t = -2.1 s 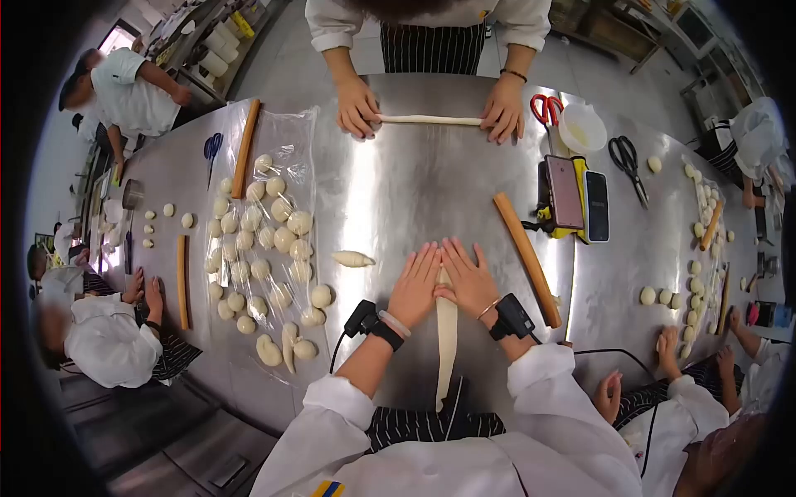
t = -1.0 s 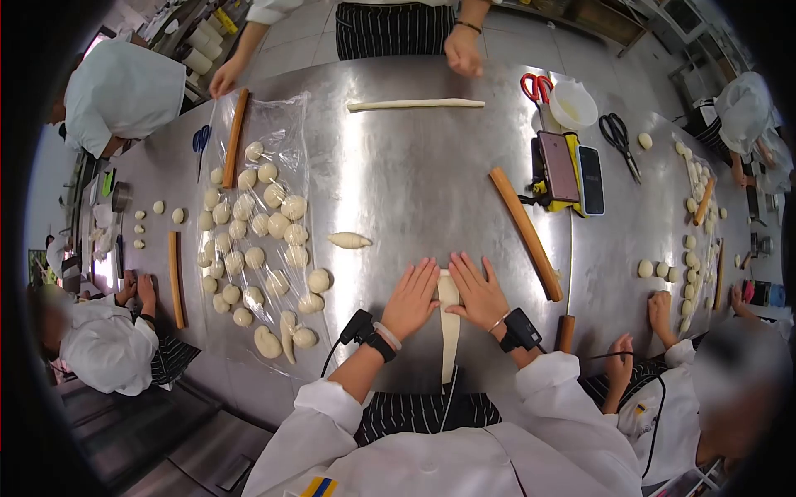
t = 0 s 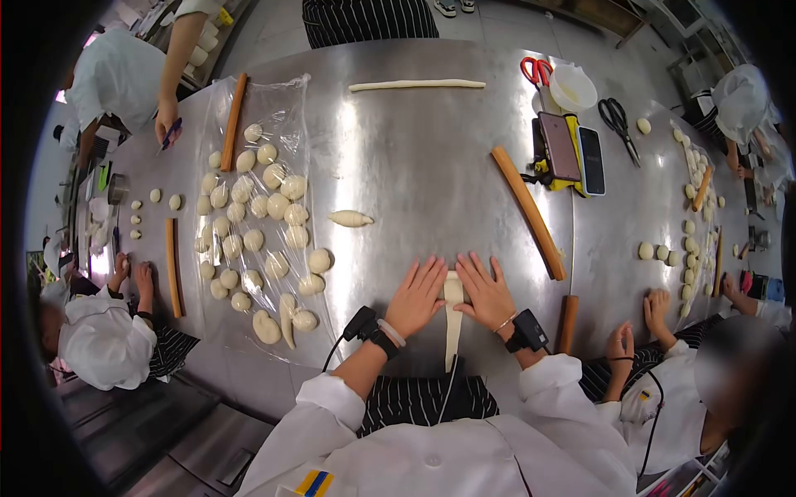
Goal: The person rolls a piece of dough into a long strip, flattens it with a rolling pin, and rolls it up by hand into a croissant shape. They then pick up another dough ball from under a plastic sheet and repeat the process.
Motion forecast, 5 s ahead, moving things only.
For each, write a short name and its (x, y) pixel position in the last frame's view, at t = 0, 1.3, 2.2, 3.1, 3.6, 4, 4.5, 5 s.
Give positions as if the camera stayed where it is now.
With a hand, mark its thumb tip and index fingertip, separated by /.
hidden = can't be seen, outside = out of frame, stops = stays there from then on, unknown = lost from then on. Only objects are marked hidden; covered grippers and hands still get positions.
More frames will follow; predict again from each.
croissant-shaped dough piece: (453, 306) (454, 324) (457, 329) (430, 254) (432, 258) (430, 267) (431, 269) (431, 278)
left hand: (441, 309)/(443, 272) (441, 341)/(443, 306) (456, 341)/(463, 327) (433, 292)/(444, 297) (434, 298)/(446, 303) (435, 301)/(447, 304) (433, 302)/(444, 304) (433, 307)/(444, 312)

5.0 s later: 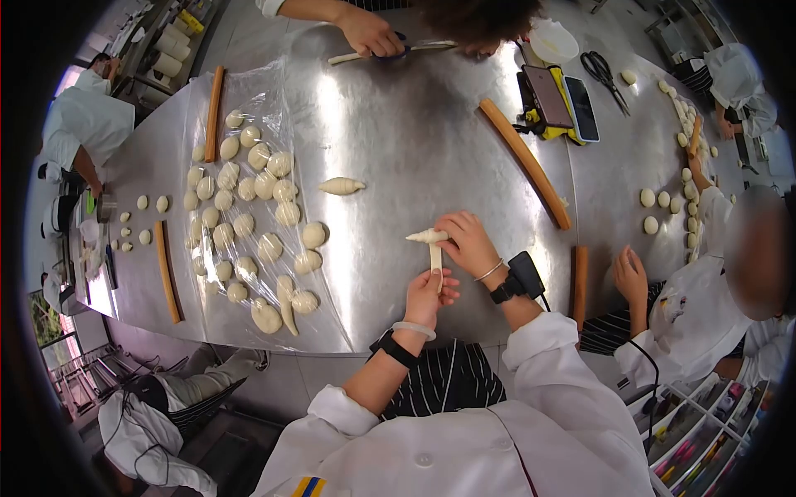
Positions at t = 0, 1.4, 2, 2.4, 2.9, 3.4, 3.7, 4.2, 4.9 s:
croissant-shaped dough piece: (432, 237) (429, 246) (428, 249) (428, 255) (428, 260) (428, 267) (428, 270) stops
left hand: (438, 268)/(450, 273) (435, 277)/(445, 284) (439, 284)/(446, 289) (437, 286)/(444, 290) (435, 286)/(443, 293) (434, 292)/(443, 297) (434, 294)/(442, 299) stops
right hand: (440, 244)/(439, 229) (440, 252)/(435, 236) (439, 255)/(435, 239) (438, 263)/(435, 250) (441, 267)/(438, 254) (439, 276)/(439, 262) stops

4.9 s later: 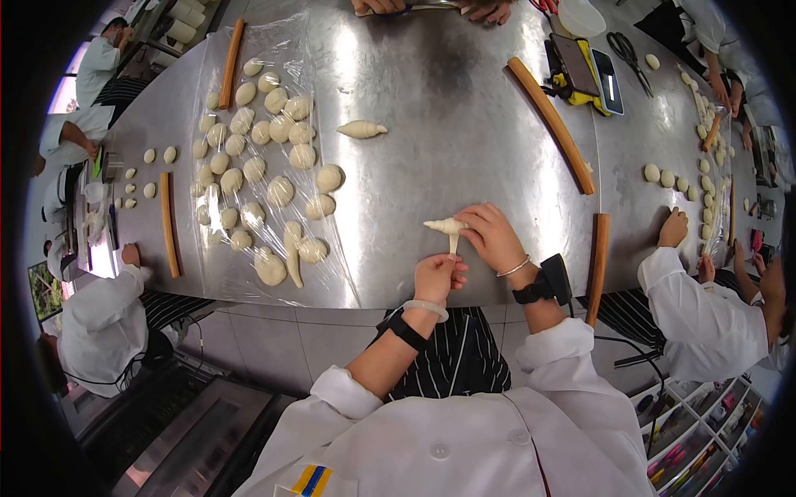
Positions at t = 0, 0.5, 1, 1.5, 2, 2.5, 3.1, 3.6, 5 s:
croissant-shaped dough piece: (448, 226) (448, 231) (447, 242) (446, 243) (446, 247) (442, 254) (350, 383) (241, 496) outside
left hand: (453, 254)/(461, 259) (454, 257)/(462, 258) (454, 257)/(462, 258) (453, 258)/(461, 259) (451, 260)/(460, 262) (457, 261)/(463, 263) (389, 392)/(375, 325) outside/(221, 453) outside/(330, 452)
right hand: (465, 230)/(460, 218) (467, 235)/(461, 221) (462, 251)/(457, 236) (464, 250)/(459, 237) (461, 255)/(457, 239) (463, 268)/(450, 240) (382, 414)/(377, 370) (290, 496)/outside outside

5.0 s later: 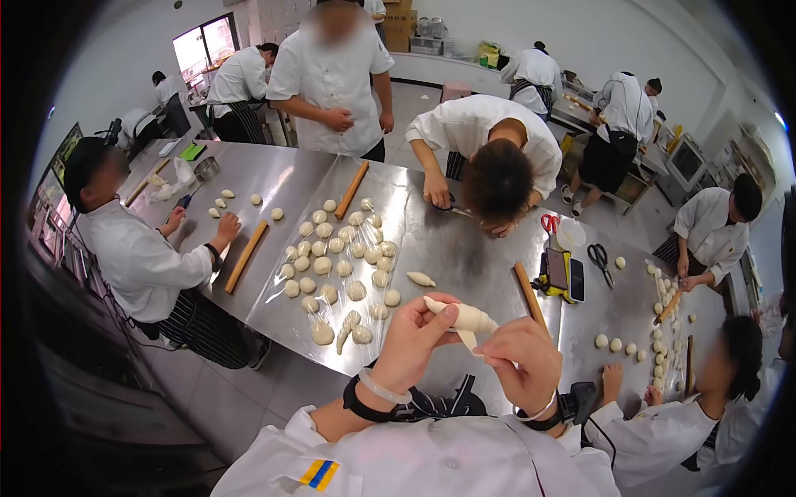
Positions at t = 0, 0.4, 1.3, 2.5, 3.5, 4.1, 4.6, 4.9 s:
croissant-shaped dough piece: (464, 318) (495, 316) (503, 349) (476, 370) (460, 373) (466, 367) (468, 340) (478, 334)
left hand: (450, 307)/(459, 303) (485, 311)/(487, 299) (518, 374)/(510, 326) (488, 392)/(461, 316) (474, 396)/(470, 363) (465, 386)/(464, 334) (455, 352)/(454, 320) (479, 360)/(465, 313)
right hand: (483, 354)/(486, 348) (513, 344)/(513, 336) (547, 314)/(541, 314) (506, 393)/(502, 362) (492, 386)/(497, 374) (490, 379)/(497, 368) (484, 357)/(492, 349) (488, 359)/(495, 351)

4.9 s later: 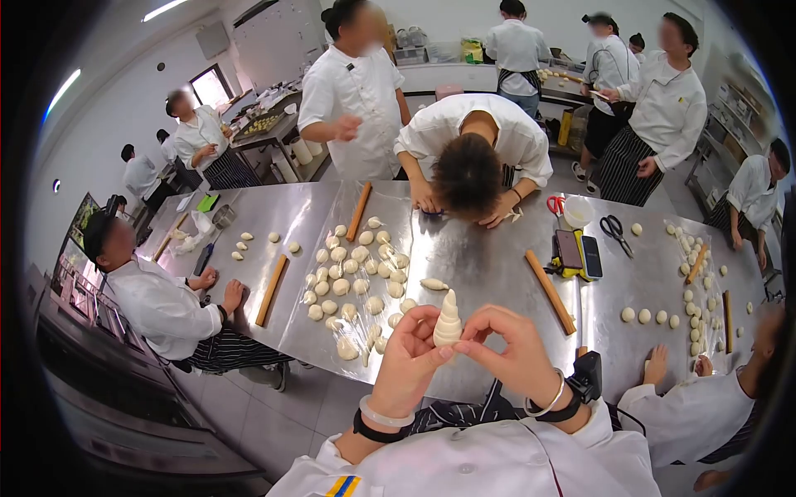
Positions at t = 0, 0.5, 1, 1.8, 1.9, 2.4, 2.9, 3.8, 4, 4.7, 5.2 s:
croissant-shaped dough piece: (448, 326) (454, 324) (464, 324) (462, 307) (468, 307) (492, 284) (481, 284) (430, 299) stops
left hand: (451, 350)/(438, 308) (448, 346)/(442, 304) (452, 343)/(459, 305) (454, 311)/(465, 295) (459, 306)/(469, 292) (475, 274)/(484, 276) (488, 301)/(473, 274) (391, 328)/(387, 314) (385, 340)/(383, 330) (395, 409)/(390, 412) (371, 465)/(374, 469)
right hand: (460, 349)/(467, 340) (473, 351)/(477, 339) (484, 340)/(489, 331) (603, 285)/(602, 280) (606, 283)/(605, 280) (575, 291)/(580, 297) (579, 296)/(583, 299) (437, 309)/(441, 297) (448, 317)/(452, 306) (457, 343)/(461, 335) (446, 352)/(444, 317)

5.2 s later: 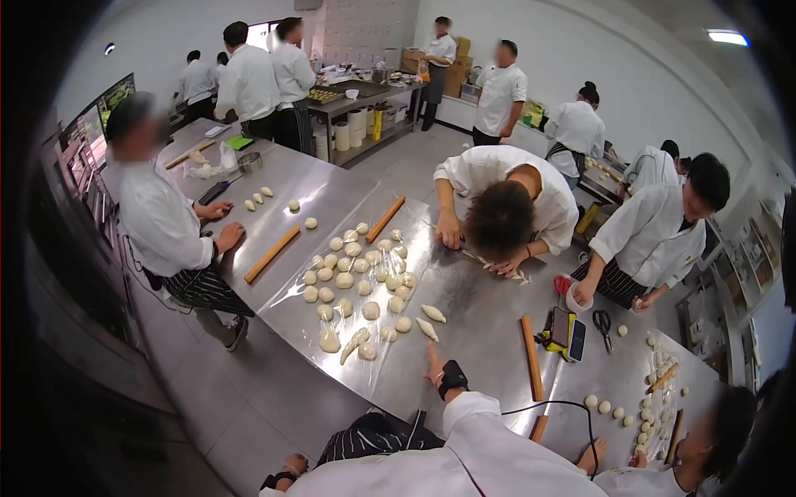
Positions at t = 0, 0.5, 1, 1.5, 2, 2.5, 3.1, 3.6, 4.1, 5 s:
left hand: (306, 459)/(306, 464) (313, 480)/(311, 480) (314, 461)/(313, 462) (317, 443)/(317, 443) unknown
right hand: (421, 379)/(432, 346) (427, 347)/(439, 343) (422, 332)/(430, 325) (438, 357)/(449, 346) (442, 406)/(446, 389) (440, 407)/(443, 389) (442, 401)/(445, 387) (408, 367)/(411, 367) (388, 357)/(384, 355) (373, 337)/(370, 328)

